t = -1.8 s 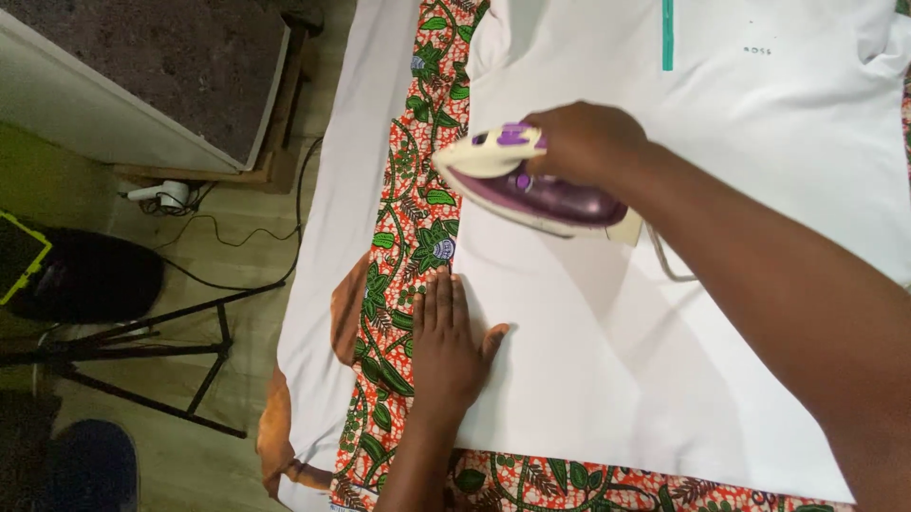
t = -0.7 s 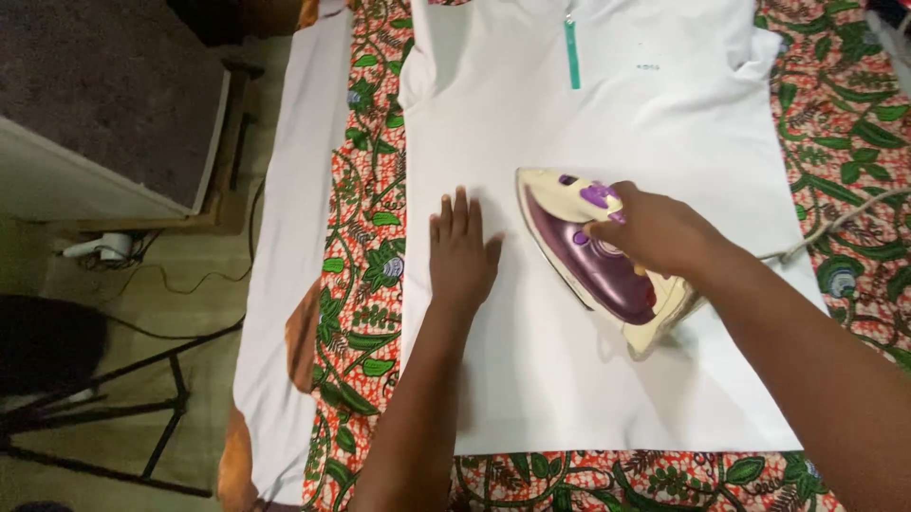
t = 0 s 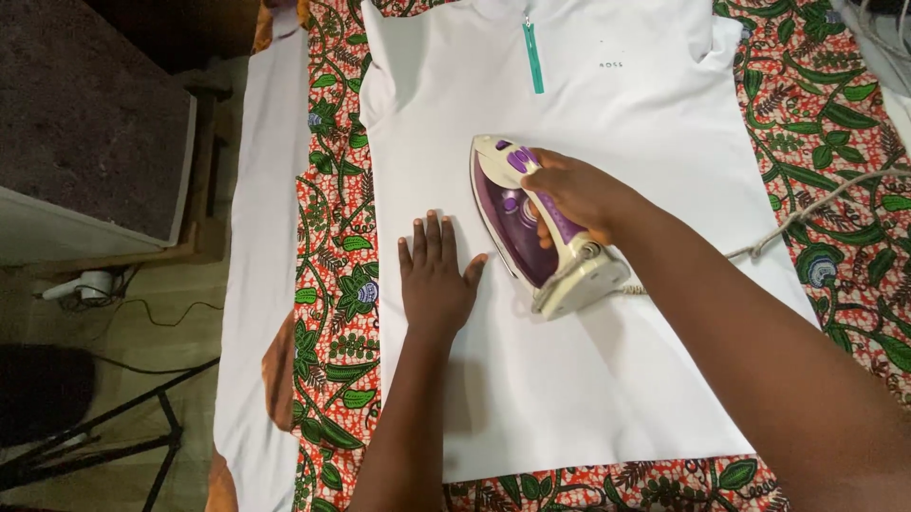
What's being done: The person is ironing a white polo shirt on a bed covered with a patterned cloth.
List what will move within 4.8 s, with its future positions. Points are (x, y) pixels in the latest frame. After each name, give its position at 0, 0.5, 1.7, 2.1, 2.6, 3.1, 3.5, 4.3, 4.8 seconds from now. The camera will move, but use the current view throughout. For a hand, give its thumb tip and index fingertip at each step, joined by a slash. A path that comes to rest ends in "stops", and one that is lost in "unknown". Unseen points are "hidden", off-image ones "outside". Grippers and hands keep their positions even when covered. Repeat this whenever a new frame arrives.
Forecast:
purple and cream steam iron: (538, 225) (565, 201) (686, 187) (741, 190) (802, 203) outside outside outside outside
white polo shirt with green zip: (567, 220) (567, 220) (567, 220) (567, 220) (567, 220) (567, 220) (567, 220) (567, 220) (579, 244)
left hand: (482, 254)/(442, 216) (501, 213)/(487, 176) (615, 196)/(598, 156) (620, 204)/(597, 161) (621, 204)/(596, 159) (562, 265)/(543, 220) (488, 296)/(466, 260) (398, 391)/(348, 365) (385, 446)/(366, 458)
right hand: (526, 180)/(509, 164) (564, 154)/(575, 120) (698, 145)/(710, 111) (757, 152)/(773, 110) (823, 161)/(855, 112) (908, 150)/(888, 99) (822, 225)/(833, 176) (831, 392)/(827, 354) (802, 389)/(815, 400)

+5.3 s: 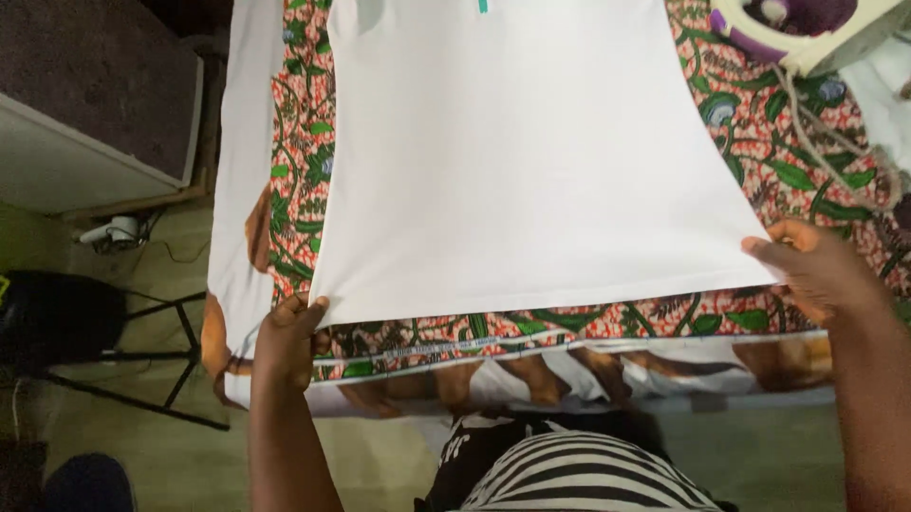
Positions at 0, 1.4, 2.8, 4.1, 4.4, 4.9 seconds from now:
purple and cream steam iron: (804, 28) (804, 28) outside outside (876, 215) (759, 93)
white polo shirt with green zip: (505, 128) (540, 203) (536, 190) (533, 192) (517, 205) (541, 203)
left hand: (324, 300)/(327, 306) (511, 214)/(505, 187) (732, 74)/(731, 53) (760, 38)/(772, 4) (789, 28)/(794, 19) outside
right hand: (743, 245)/(760, 245) (722, 116)/(731, 103) (846, 1)/outside outside outside (831, 100)/(821, 53)

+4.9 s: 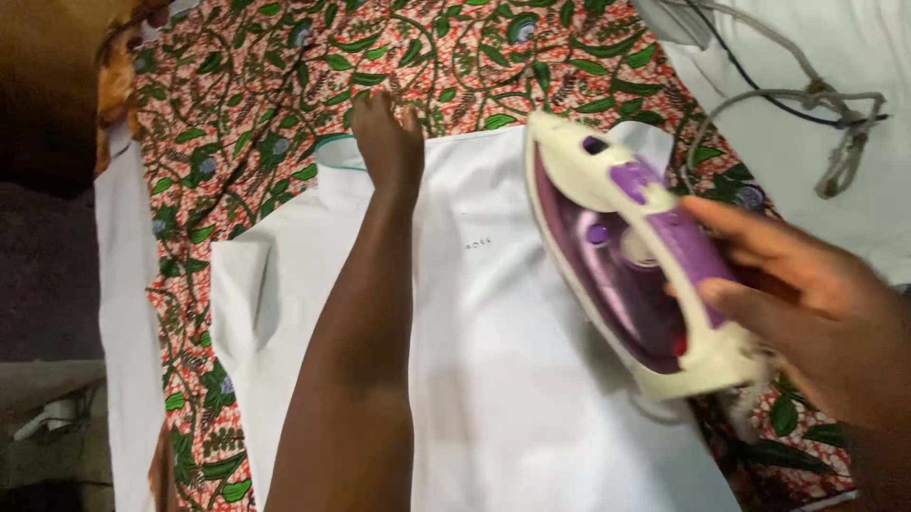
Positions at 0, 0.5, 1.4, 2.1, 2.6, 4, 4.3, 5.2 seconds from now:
purple and cream steam iron: (633, 256) (534, 277) (477, 175) (435, 170) (434, 168) (487, 151) (492, 154) (499, 164)
white polo shirt with green zip: (448, 356) (447, 374) (450, 359) stops
left hand: (413, 109)/(394, 95) (389, 134)/(365, 108) (326, 187)/(316, 174) (363, 238)/(366, 207) (363, 238)/(366, 208) (418, 216)/(399, 181) (438, 212)/(402, 181) (439, 214)/(402, 181)
right hand: (709, 292)/(687, 214) (567, 277)/(551, 230) (495, 161)/(462, 136) (458, 151)/(429, 138) (455, 150)/(430, 138) (496, 148)/(514, 113) (501, 151)/(517, 116) (486, 166)/(529, 137)

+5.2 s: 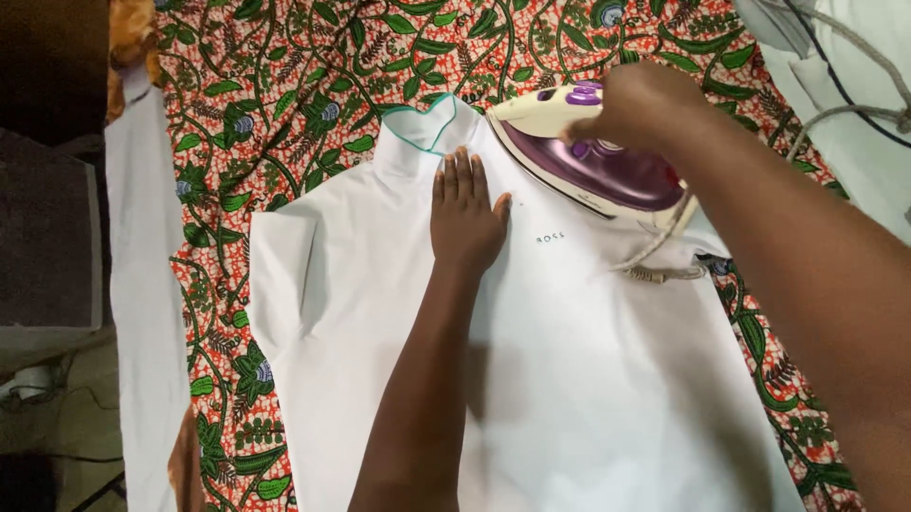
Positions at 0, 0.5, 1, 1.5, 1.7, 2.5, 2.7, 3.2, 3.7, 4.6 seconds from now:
purple and cream steam iron: (591, 149) (603, 159) (686, 185) (701, 183) (742, 178) outside outside outside outside outside
white polo shirt with green zip: (505, 356) (505, 356) (505, 356) (505, 356) (505, 356) (505, 356) (505, 356) (505, 302) (498, 297) (493, 305)
left hand: (507, 195)/(471, 157) (515, 183)/(481, 151) (543, 169)/(515, 132) (546, 165)/(519, 128) (552, 165)/(526, 126) (653, 170)/(665, 143) (690, 155)/(704, 118) (745, 180)/(736, 139) (736, 223)/(762, 177) (740, 126)/(739, 102)
right hand: (570, 150)/(617, 125) (571, 148)/(627, 127) (655, 168)/(702, 142) (672, 163)/(735, 147) (715, 163)/(779, 133) (903, 179)/outside outside outside outside outside

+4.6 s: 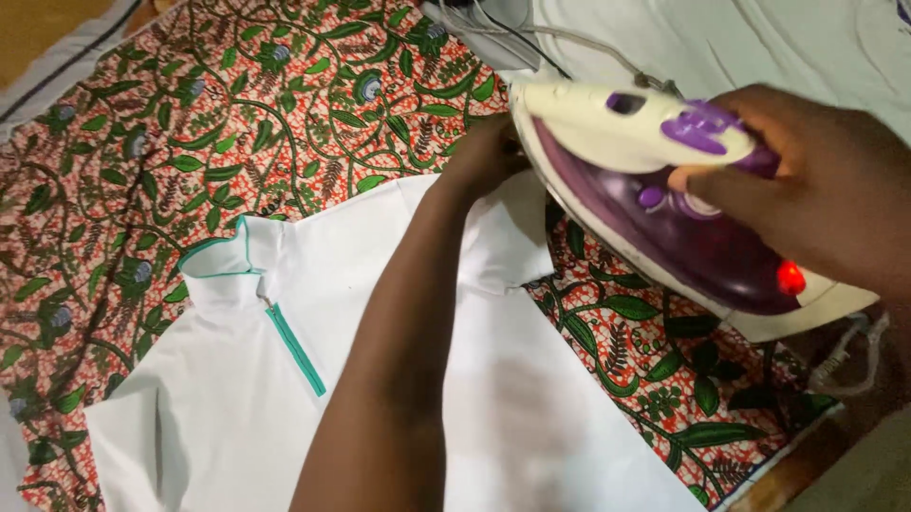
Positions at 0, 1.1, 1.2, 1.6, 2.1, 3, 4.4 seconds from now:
purple and cream steam iron: (683, 199) (558, 212) (543, 204) (568, 237) (502, 221) (495, 219) (556, 219)
white polo shirt with green zip: (377, 405) (388, 398) (388, 399) (392, 399) (401, 400) stops
left hand: (528, 157)/(520, 136) (398, 170)/(378, 181) (399, 167)/(377, 182) (393, 171)/(373, 190) stops
right hand: (684, 179)/(700, 131) (538, 211)/(543, 160) (520, 197)/(532, 151) (529, 229)/(541, 193) (472, 205)/(485, 161) (467, 194)/(491, 170) (554, 188)/(569, 141)

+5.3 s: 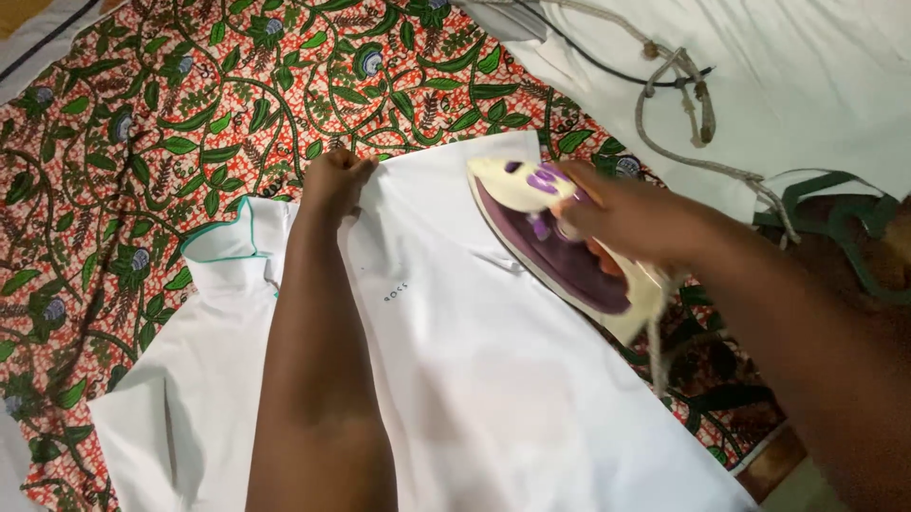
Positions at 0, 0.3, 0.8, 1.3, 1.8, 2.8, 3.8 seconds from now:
purple and cream steam iron: (562, 239) (549, 228) (516, 212) (560, 239) (520, 249) (504, 227) (546, 200)
white polo shirt with green zip: (396, 387) (395, 388) (400, 390) (408, 399) (411, 400) (414, 405) (381, 402)
left hand: (376, 159)/(363, 179) (374, 157)/(361, 178) (371, 160)/(359, 180) (375, 158)/(361, 179) (372, 163)/(361, 183) (370, 166)/(361, 179) (476, 207)/(436, 172)
right hand: (555, 215)/(558, 171) (537, 210)/(543, 162) (499, 201)/(484, 157) (548, 228)/(533, 191) (493, 237)/(488, 193) (490, 204)/(495, 155) (536, 168)/(544, 142)

